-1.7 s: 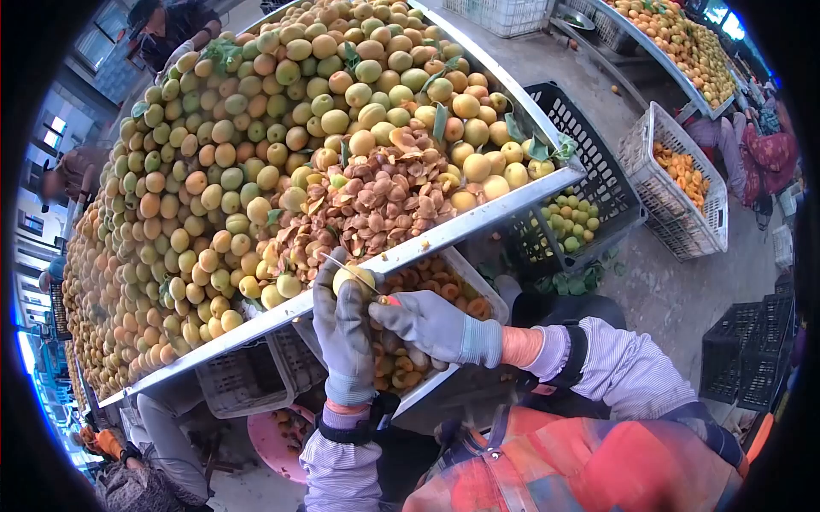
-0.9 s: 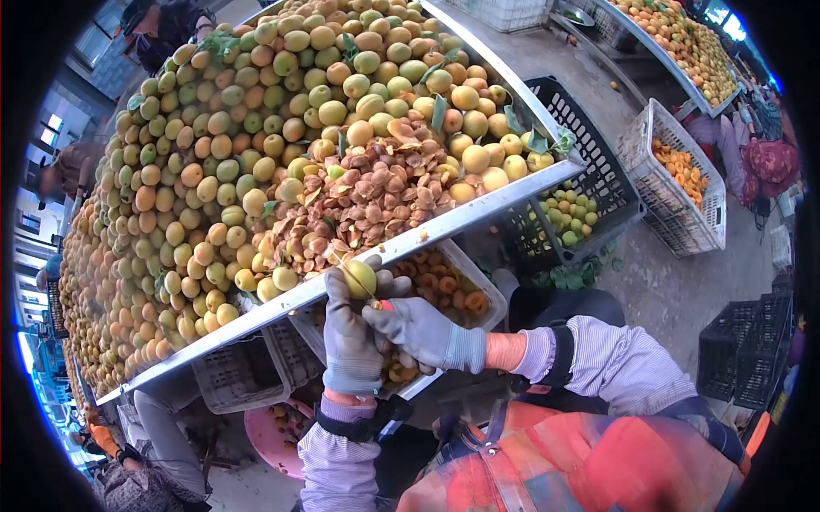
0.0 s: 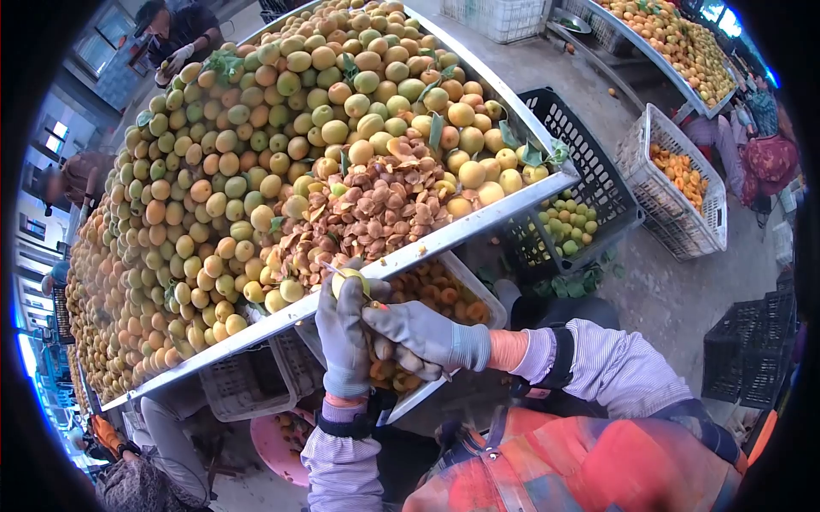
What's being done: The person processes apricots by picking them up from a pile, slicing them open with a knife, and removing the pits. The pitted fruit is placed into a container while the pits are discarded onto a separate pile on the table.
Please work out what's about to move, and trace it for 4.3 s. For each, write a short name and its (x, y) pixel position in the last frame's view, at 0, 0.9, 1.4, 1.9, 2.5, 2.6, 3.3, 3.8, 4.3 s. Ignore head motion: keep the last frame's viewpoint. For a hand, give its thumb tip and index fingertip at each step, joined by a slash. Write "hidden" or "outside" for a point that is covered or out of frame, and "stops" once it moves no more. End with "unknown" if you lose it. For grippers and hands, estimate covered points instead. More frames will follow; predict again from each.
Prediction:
red-handled knife: (369, 301) (366, 307) (362, 315) (366, 325) (377, 261) (386, 262) (365, 266) (358, 293) (412, 258)
yellow-green apricot: (351, 283) (354, 289) (350, 292) (306, 286) (380, 304) (385, 305) hidden hidden (382, 304)
left hand: (349, 278)/(363, 270) (351, 287)/(360, 283) (329, 285)/(365, 279) (296, 287)/(305, 259) (416, 313)/(363, 274) (416, 313)/(368, 280) (363, 300)/(368, 291) (394, 322)/(366, 293) (357, 304)/(370, 293)
right hand: (368, 307)/(385, 351) (373, 314)/(385, 359) (371, 317)/(383, 363) (365, 345)/(386, 361) (384, 256)/(366, 277) (379, 270)/(367, 285) (354, 279)/(373, 290) (351, 312)/(366, 302) (398, 269)/(384, 280)

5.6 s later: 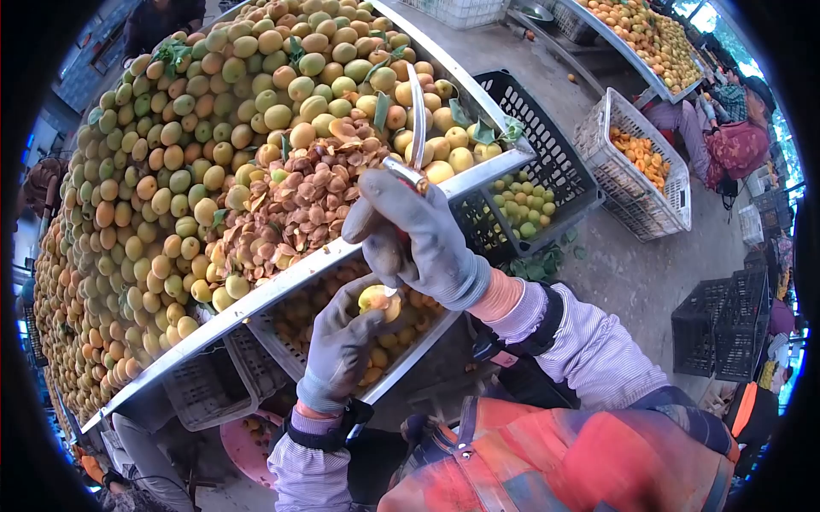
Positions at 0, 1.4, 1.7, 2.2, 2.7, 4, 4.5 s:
red-handled knife: (414, 177) (408, 164) (402, 176) (398, 191) (393, 191) (402, 185) (374, 213)
left hand: (382, 308)/(382, 280) (377, 303)/(362, 267) (383, 305)/(366, 273) (394, 319)/(373, 283) (392, 311)/(379, 285) (377, 298)/(369, 279) (380, 304)/(356, 268)
right hand: (374, 187)/(361, 224) (372, 170)/(365, 213) (370, 173)/(360, 217) (367, 187)/(365, 220) (361, 183)/(362, 220) (355, 176)/(357, 218) (327, 212)/(332, 240)

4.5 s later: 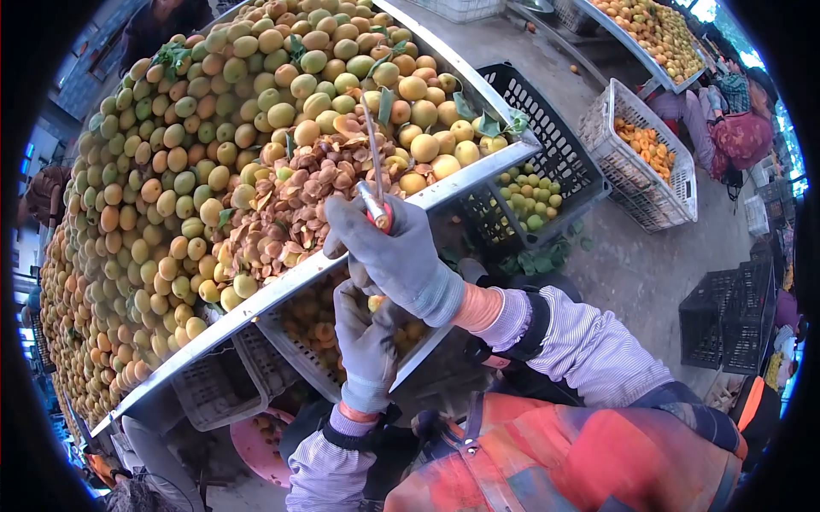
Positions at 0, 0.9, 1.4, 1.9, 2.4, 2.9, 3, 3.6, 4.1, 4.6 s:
red-handled knife: (382, 209) (406, 184) (366, 190) (350, 190) (336, 238) (346, 278) (346, 294) (353, 266) stops
yellow-green apricot: (378, 303) (401, 304) (364, 307) (337, 305) (316, 306) (339, 327) (339, 331) (340, 311) (349, 318) (362, 319)
left hand: (389, 299)/(365, 264) (396, 297)/(394, 282) (323, 288)/(360, 287) (298, 287)/(331, 285) (274, 275)/(327, 286) (313, 280)/(338, 298) (313, 282)/(345, 302) (312, 285)/(356, 272) (332, 303)/(361, 267) (368, 313)/(366, 276)
right hand: (334, 209)/(340, 236) (380, 179)/(386, 218) (341, 185)/(344, 230) (325, 182)/(332, 217) (307, 272)/(305, 270) (336, 329)/(321, 309) (338, 335)/(327, 315) (336, 300)/(333, 296) (341, 306)/(334, 295) (336, 299)/(344, 293)

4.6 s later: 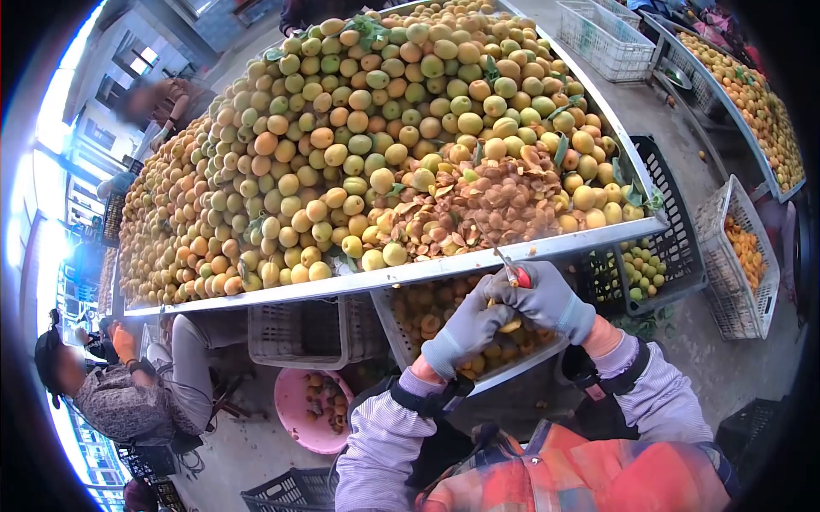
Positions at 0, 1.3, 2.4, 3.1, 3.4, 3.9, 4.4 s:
red-handled knife: (516, 274) (544, 210) (520, 203) (512, 203) stops
small yellow-green apricot piece: hidden (527, 225) (523, 234) (508, 229) (509, 235) stops
left hand: (513, 314)/(520, 284) (245, 263)/(242, 258) (224, 248)/(227, 257) (242, 207)/(228, 201) (231, 254)/(227, 264) (250, 253)/(236, 263) (256, 256)/(242, 261)
right hand: (493, 293)/(495, 292) (522, 206)/(518, 214) (504, 200)/(495, 218) (489, 201)/(483, 218) (485, 205)/(482, 222) stops

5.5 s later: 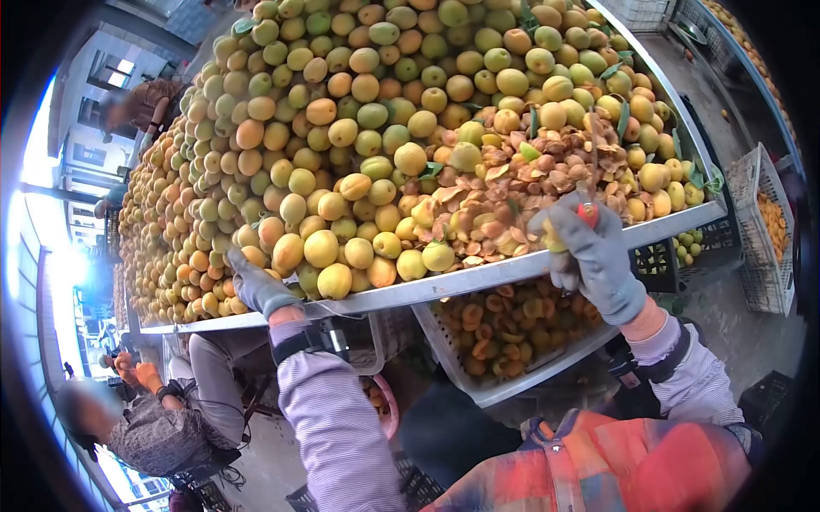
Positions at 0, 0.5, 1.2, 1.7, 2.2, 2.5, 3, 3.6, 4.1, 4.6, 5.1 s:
red-handled knife: (589, 209) (585, 205) (651, 170) (619, 281) (622, 249) (624, 286) (645, 298) (632, 306) (627, 300) (615, 293) (631, 315)
small yellow-green apricot piece: (553, 237) (574, 235) (626, 209) (665, 187) stops
yellow-orange apricot: (287, 251) (310, 205) (323, 185) (497, 253) (471, 263) (470, 268) (508, 272) (548, 285) (551, 285) (549, 282) (543, 294)
left hand: (230, 248)/(243, 253) (304, 190)/(294, 207) (328, 182)/(306, 174) (525, 295)/(497, 213) (483, 305)/(482, 227) (476, 308)/(479, 230) (522, 316)/(527, 232) (568, 323)/(570, 251) (571, 317)/(573, 254) (573, 310)/(569, 253) (555, 317)/(570, 261)
right hand: (557, 213)/(547, 221) (556, 211)/(549, 221) (635, 177)/(622, 184) (616, 315)/(612, 307) (613, 285)/(613, 265) (624, 316)/(605, 315) (656, 306)/(610, 352) (643, 314)/(609, 373) (639, 300)/(613, 365) (623, 300)/(602, 356) (646, 300)/(641, 376)

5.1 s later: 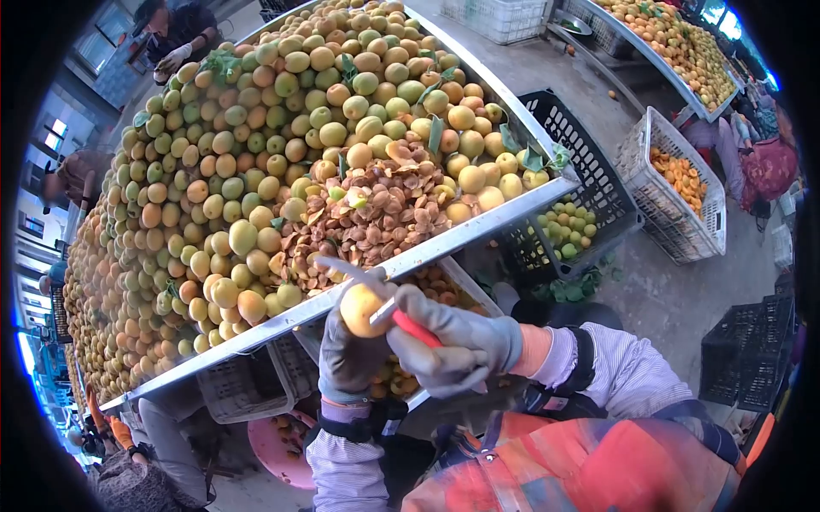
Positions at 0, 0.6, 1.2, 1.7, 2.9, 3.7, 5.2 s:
red-handled knife: (393, 307) (387, 308) (387, 309) (388, 303) (384, 305) (379, 319) (388, 323)
yellow-orange apricot: (365, 308) (335, 285) (344, 286) (352, 283) (358, 282) (354, 291) (361, 302)
left hand: (330, 320)/(365, 275) (322, 311)/(326, 259) (333, 311)/(339, 260) (352, 311)/(346, 256) (348, 297)/(338, 261) (318, 293)/(369, 277) (325, 292)/(370, 281)
right hand: (416, 291)/(427, 361) (390, 308)/(408, 368) (385, 316)/(408, 361) (391, 305)/(411, 365) (383, 312)/(399, 355) (377, 331)/(385, 351) (382, 341)/(391, 353)

